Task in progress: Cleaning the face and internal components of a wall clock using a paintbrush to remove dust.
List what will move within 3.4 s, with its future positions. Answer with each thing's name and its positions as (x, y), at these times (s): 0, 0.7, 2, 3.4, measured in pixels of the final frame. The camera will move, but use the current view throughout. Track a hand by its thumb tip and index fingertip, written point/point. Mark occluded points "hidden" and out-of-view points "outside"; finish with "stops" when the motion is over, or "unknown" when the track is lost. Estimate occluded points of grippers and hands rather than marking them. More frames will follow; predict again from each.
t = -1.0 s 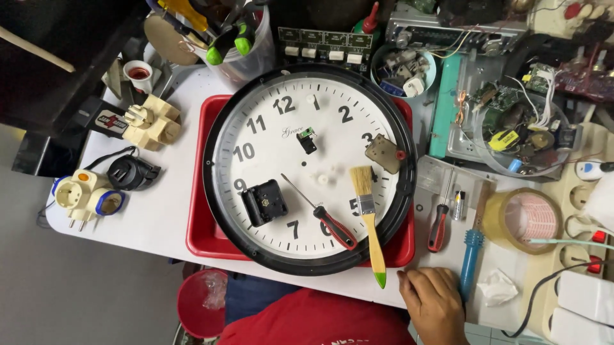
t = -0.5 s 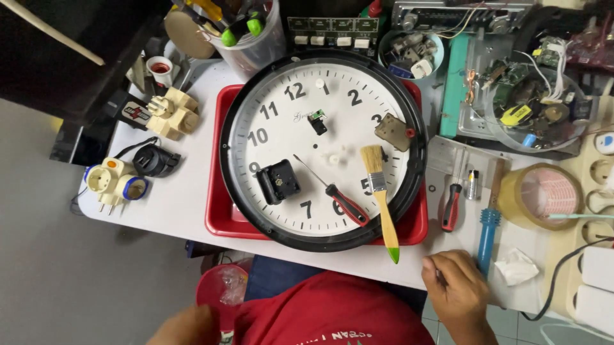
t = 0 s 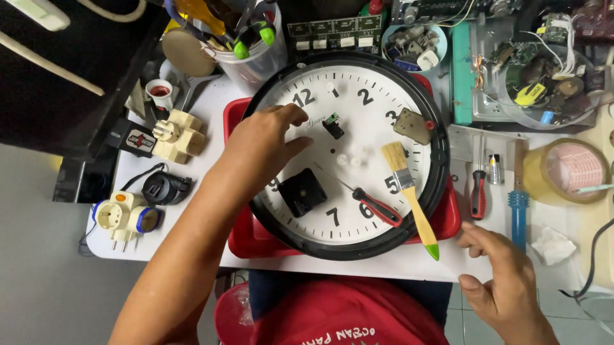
wooden paintbrush with green tip: (412, 199) (420, 201) (401, 99) (389, 110)
small green and black clock circuit board: (333, 126) (335, 128) (308, 109) (311, 112)
left hand: (308, 142)/(304, 124) (328, 129)/(323, 118) (300, 115)/(295, 108) (303, 119)/(297, 111)
right hand: (459, 273)/(469, 225) (427, 241)/(435, 207) (428, 87)/(426, 92) (378, 115)/(387, 104)

